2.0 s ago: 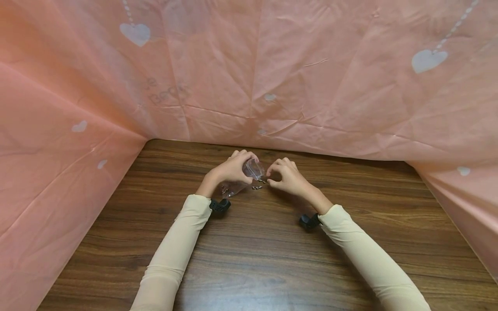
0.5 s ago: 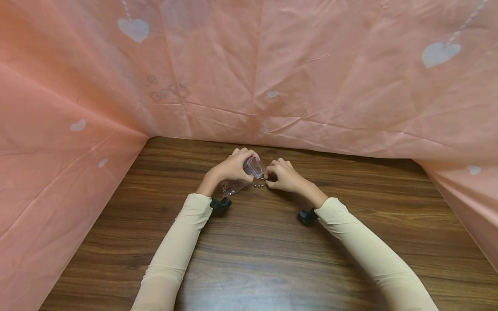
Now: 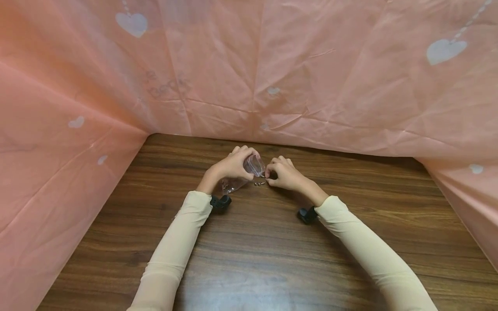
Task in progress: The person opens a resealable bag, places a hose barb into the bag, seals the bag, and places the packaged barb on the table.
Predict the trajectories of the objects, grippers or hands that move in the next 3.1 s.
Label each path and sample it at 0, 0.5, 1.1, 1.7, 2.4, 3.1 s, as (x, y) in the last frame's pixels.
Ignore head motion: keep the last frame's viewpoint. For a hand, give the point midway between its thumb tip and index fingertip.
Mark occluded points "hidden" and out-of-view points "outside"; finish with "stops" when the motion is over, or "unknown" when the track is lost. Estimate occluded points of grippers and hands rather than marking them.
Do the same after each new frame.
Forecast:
small metal hose barb: (265, 177) (265, 178) (265, 178) (268, 177) (270, 168) (267, 164)
right hand: (272, 181) (273, 181) (273, 181) (275, 179) (277, 171) (272, 166)

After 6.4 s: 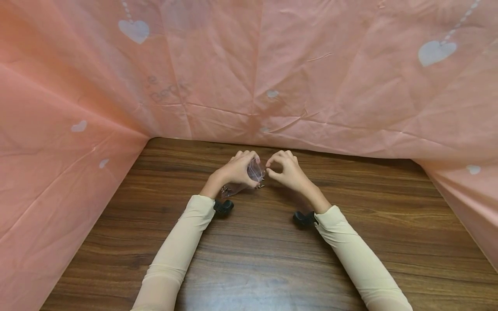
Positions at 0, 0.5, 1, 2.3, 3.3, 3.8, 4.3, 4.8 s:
right hand: (272, 170) (273, 175) (271, 180) (268, 188) (270, 190) stops

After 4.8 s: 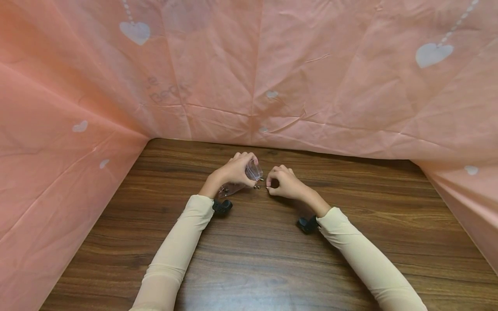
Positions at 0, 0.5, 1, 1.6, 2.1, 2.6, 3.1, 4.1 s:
small metal hose barb: (268, 188) (267, 184) (267, 179) (266, 170) (266, 167) (264, 169) (262, 172) (260, 174)
right hand: (273, 190) (273, 186) (274, 181) (272, 172) (271, 169) (269, 170) (267, 174) (265, 176)

